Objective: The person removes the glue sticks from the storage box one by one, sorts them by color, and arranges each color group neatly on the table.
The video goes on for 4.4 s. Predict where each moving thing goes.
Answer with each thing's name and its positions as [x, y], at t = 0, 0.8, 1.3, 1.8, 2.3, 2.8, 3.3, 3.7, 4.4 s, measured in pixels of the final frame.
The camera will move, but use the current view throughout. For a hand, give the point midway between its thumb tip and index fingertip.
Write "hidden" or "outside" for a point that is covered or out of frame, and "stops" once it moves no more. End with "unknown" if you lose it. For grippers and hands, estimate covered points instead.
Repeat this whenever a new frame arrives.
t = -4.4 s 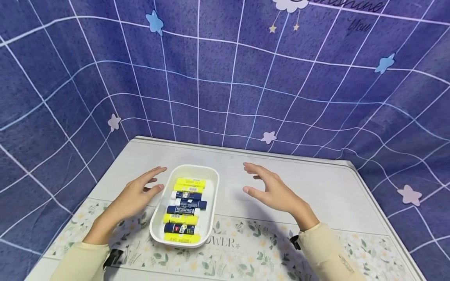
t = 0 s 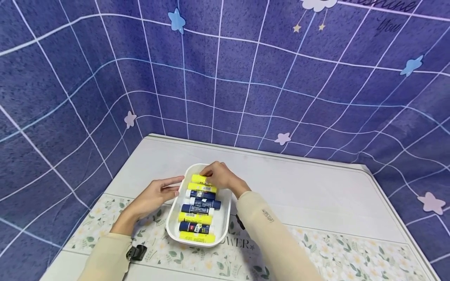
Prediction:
yellow glue stick: [202, 180] [241, 157] [252, 169] [252, 176] [252, 176] [255, 179] stops
right hand: [198, 177] [235, 153] [247, 164] [246, 171] [246, 172] [248, 159] [231, 155] [217, 158] [200, 176]

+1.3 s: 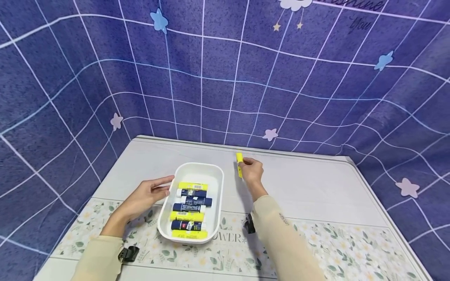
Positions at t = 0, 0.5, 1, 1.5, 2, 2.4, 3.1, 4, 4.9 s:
right hand: [236, 161] [235, 168] [235, 169] [237, 156] [219, 153] [206, 156] [189, 175] [185, 186] [186, 178]

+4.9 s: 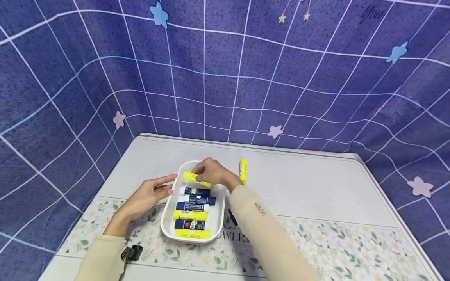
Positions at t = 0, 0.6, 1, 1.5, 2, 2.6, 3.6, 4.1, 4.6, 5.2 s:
yellow glue stick: [197, 180] [216, 161] [241, 154] [258, 159] [267, 171] stops
right hand: [189, 177] [209, 158] [234, 151] [251, 155] [262, 167] [260, 167] [251, 146] [220, 148] [201, 164] [192, 178]

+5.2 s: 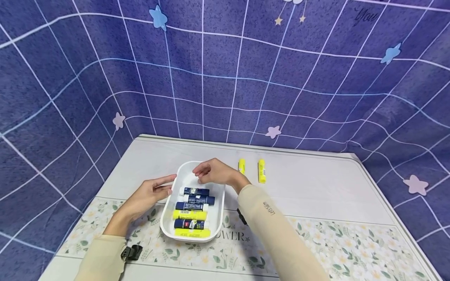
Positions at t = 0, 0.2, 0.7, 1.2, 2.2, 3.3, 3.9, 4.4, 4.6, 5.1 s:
navy blue glue stick: [195, 191] [195, 191] [195, 191] [194, 191] [196, 183] [227, 162] [241, 178] [245, 202] [247, 205] [242, 209]
right hand: [191, 178] [189, 182] [188, 189] [188, 192] [188, 182] [220, 159] [235, 175] [239, 197] [241, 202] [238, 206]

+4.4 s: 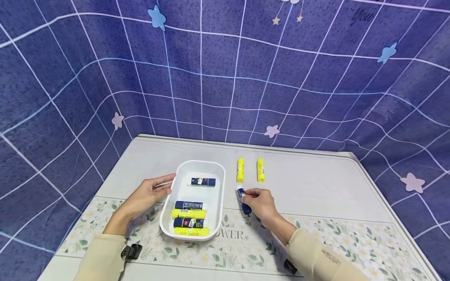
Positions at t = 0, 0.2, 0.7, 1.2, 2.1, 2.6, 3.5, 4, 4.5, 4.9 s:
right hand: [238, 196] [240, 200] [237, 205] [238, 182] [202, 168] [197, 172] [193, 177] [193, 180] [192, 180] [190, 173]

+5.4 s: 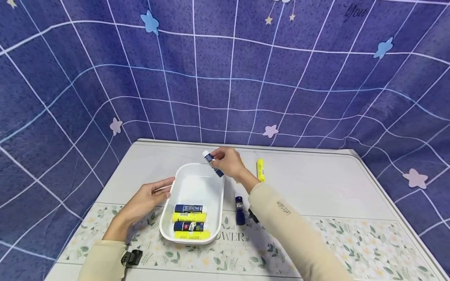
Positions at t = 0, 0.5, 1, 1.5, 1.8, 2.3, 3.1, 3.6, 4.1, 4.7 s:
navy blue glue stick: [213, 164] [233, 166] [249, 178] [259, 199] [260, 205] [254, 208] [255, 204] stops
right hand: [205, 160] [226, 162] [243, 173] [255, 194] [256, 201] [253, 205] [256, 173] [223, 166] [192, 178] [185, 200]

